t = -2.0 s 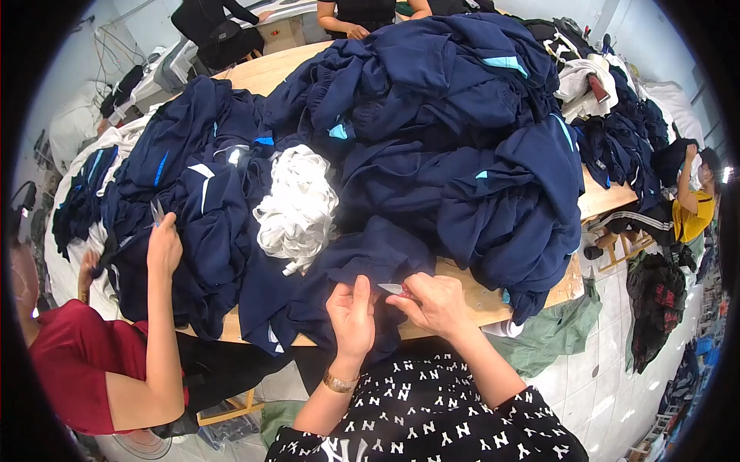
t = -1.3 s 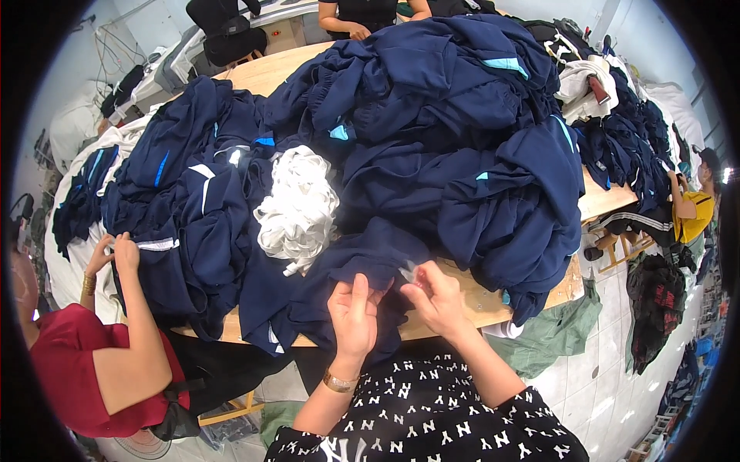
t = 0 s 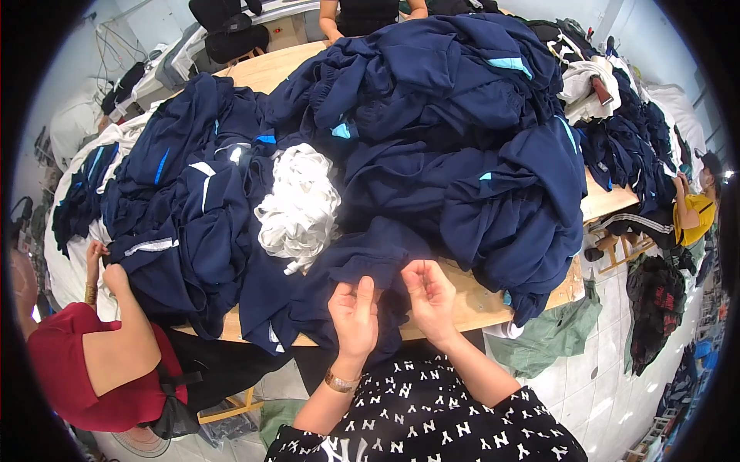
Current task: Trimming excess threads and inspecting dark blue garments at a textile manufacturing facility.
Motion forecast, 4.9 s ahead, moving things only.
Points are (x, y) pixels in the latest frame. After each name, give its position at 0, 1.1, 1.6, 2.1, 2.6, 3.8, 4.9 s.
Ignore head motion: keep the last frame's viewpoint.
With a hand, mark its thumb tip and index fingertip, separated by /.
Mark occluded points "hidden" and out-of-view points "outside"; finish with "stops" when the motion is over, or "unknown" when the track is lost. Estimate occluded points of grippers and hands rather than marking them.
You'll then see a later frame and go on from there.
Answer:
red-handled thread snips: (421, 284) (412, 282) (400, 289) (403, 285) (409, 278) (418, 283) (409, 285)
left hand: (364, 281)/(370, 269) (362, 281)/(367, 281) (365, 283)/(369, 283) (349, 275)/(363, 266) (354, 276)/(366, 268) (372, 282)/(367, 267) (369, 283)/(368, 267)
right hand: (405, 274)/(404, 271) (397, 291)/(416, 288) (386, 303)/(411, 293) (393, 297)/(415, 290) (395, 287)/(413, 284) (402, 277)/(405, 274) (397, 297)/(417, 288)

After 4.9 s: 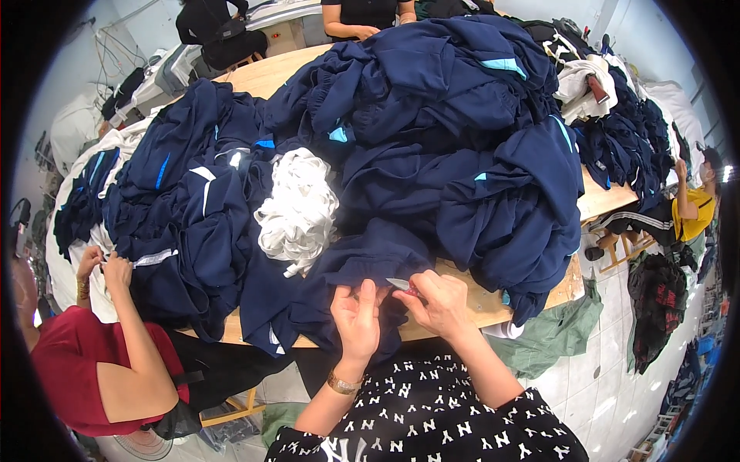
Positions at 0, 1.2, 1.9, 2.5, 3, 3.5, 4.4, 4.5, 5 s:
red-handled thread snips: (407, 286) (422, 288) (425, 283) (420, 292) (405, 281) (403, 283) (400, 291) (402, 293) (413, 310)
right hand: (395, 298)/(414, 289) (403, 279)/(405, 273) (406, 278)/(407, 269) (394, 284)/(396, 277) (398, 292)/(414, 282) (397, 295)/(414, 284) (387, 291)/(398, 249) (390, 289)/(397, 253) (393, 294)/(391, 278)

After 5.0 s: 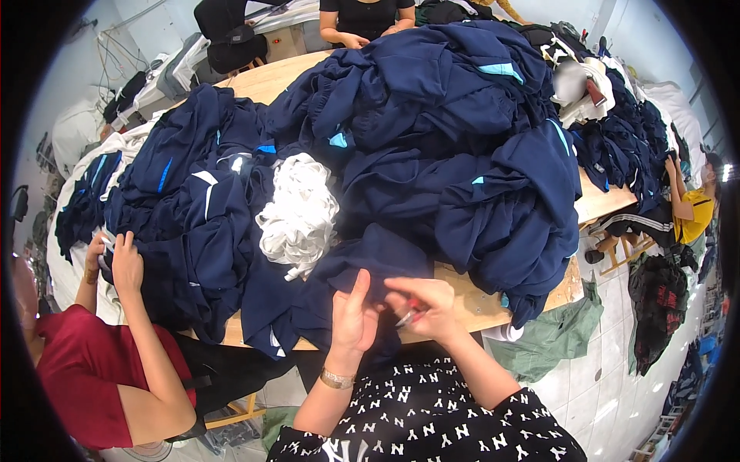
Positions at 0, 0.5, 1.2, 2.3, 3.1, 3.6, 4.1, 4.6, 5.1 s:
red-handled thread snips: (412, 312) (409, 286) (424, 268) (416, 291) (423, 267) (420, 285) (426, 287) (399, 313) (406, 314)
dark blue garment: (367, 271) (366, 270) (367, 270) (368, 271) (366, 295) (359, 298) stops
left hand: (358, 275)/(375, 274) (371, 280)/(385, 287) (371, 277)/(389, 292) (346, 271)/(380, 259) (352, 305)/(340, 323) (371, 317)/(357, 311) (372, 315)/(369, 316) (370, 312)/(369, 314) (388, 317)/(384, 302)
right hand: (392, 296)/(390, 280) (394, 283)/(399, 272) (399, 276)/(399, 275) (390, 294)/(398, 262) (399, 288)/(401, 286) (398, 290)/(403, 290) (402, 288)/(406, 288) (391, 311)/(387, 298) (390, 317)/(388, 311)

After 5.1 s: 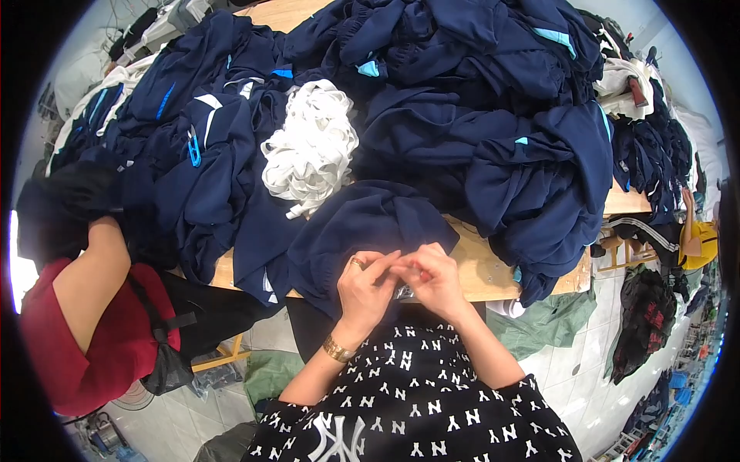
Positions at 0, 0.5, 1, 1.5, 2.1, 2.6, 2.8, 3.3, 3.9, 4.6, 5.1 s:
red-handled thread snips: (419, 271) (427, 267) (440, 258) (427, 266) (412, 263) (439, 257) (436, 265) (420, 269) (411, 266) (425, 274) (415, 276)
left hand: (397, 271)/(396, 255) (389, 268)/(387, 262) (403, 271)/(397, 248) (392, 270)/(388, 266) (396, 273)/(393, 269) (384, 270)/(374, 249) (392, 270)/(389, 255) (386, 267)/(383, 264) stops
right hand: (401, 273)/(400, 265) (418, 278)/(441, 272) (425, 269)/(450, 268) (420, 277)/(443, 272) (411, 274)/(433, 269) (427, 270)/(453, 265) (427, 278)/(451, 271) (416, 278)/(438, 272) (410, 276)/(432, 271) (419, 286)/(445, 280) (408, 287)/(432, 279)

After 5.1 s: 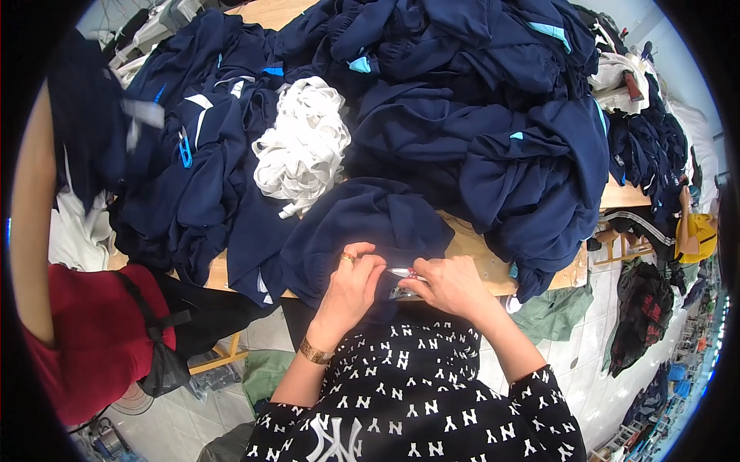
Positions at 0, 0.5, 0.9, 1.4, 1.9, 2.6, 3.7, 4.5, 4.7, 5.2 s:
red-handled thread snips: (409, 274) (401, 273) (409, 272) (427, 256) (430, 253) (418, 263) (440, 214) (417, 220) (404, 234) (401, 233)
left hand: (381, 268)/(379, 263) (380, 265)/(378, 261) (380, 263)/(378, 259) (323, 243)/(329, 244) (379, 270)/(387, 257) (371, 257)/(373, 251) (360, 247)/(373, 262) (368, 267)/(368, 246) (384, 280)/(373, 246) (382, 270)/(379, 242)
right hand: (403, 285)/(427, 277) (398, 283)/(422, 275) (404, 281)/(428, 274) (419, 269)/(441, 264) (421, 266)/(442, 264) (414, 274)/(436, 266) (416, 209)/(431, 214) (388, 232)/(413, 224) (378, 245)/(396, 233) (381, 246)/(399, 230)

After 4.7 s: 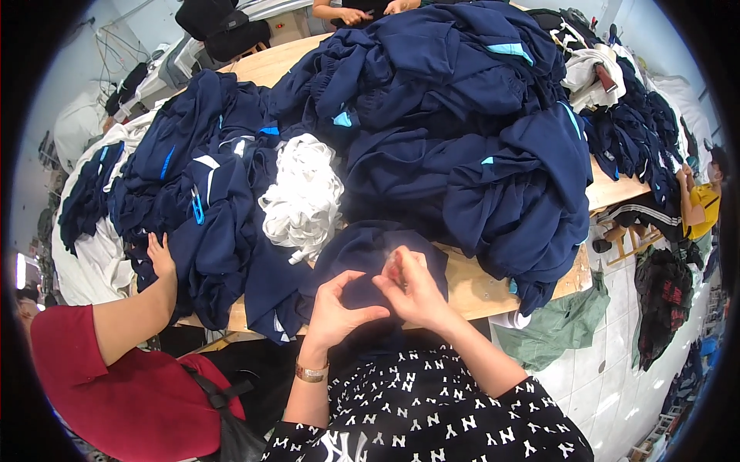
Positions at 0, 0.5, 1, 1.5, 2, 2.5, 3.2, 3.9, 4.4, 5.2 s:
red-handled thread snips: (397, 268) (393, 267) (430, 232) (409, 273) (394, 279) (414, 262) (426, 257) (400, 276) (408, 277) (408, 273)
left hand: (384, 311)/(372, 282) (380, 302)/(376, 278) (377, 291)/(377, 279) (357, 277)/(364, 278) (360, 280)/(367, 282) (362, 282)/(369, 282) (360, 276)/(365, 277) (372, 280)/(371, 272) stops
right hand: (375, 280)/(390, 268) (376, 281)/(390, 265) (396, 252)/(412, 249) (397, 291)/(423, 281) (389, 293)/(416, 280) (401, 276)/(417, 269) (403, 262)/(406, 255) (387, 277)/(392, 270) stops

